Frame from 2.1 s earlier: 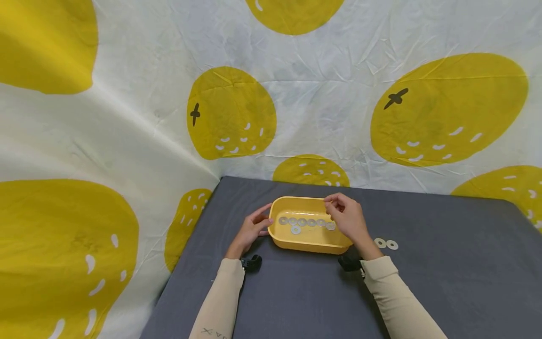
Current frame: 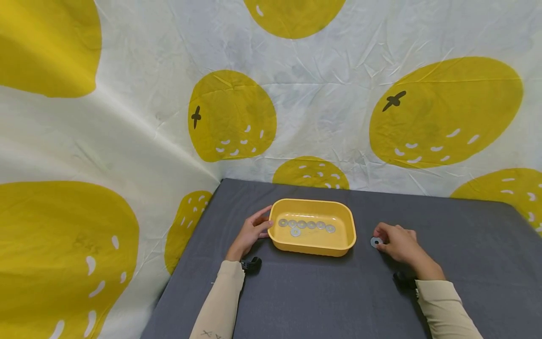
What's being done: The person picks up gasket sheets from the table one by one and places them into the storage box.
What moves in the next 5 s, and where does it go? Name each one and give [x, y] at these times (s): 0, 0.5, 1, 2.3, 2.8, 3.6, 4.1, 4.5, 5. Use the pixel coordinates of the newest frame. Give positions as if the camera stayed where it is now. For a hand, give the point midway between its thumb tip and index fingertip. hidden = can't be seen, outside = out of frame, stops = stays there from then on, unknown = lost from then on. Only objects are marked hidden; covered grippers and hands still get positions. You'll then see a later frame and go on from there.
small round metal gasket: [376, 242] [374, 241] [370, 229] [341, 228] [326, 230] [319, 231] stops
right hand: [383, 245] [378, 243] [376, 230] [348, 229] [333, 232] [324, 229] stops

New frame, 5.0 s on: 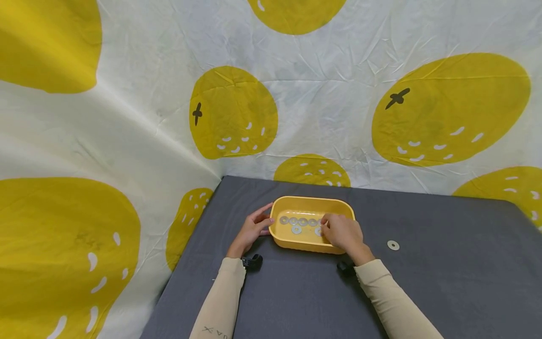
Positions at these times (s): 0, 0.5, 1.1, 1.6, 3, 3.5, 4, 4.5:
small round metal gasket: [393, 245] [393, 245] [392, 245] [392, 246] [385, 237] [375, 226] [364, 223] [345, 228]
right hand: [327, 227] [361, 213] [400, 244] [401, 248] [392, 238] [382, 227] [372, 223] [353, 228]

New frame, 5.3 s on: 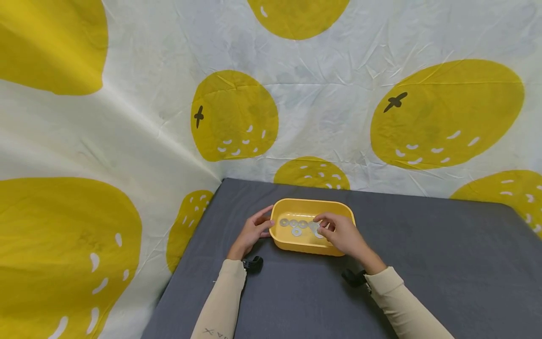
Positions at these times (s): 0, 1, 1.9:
right hand: [322, 228] [318, 230] [323, 210]

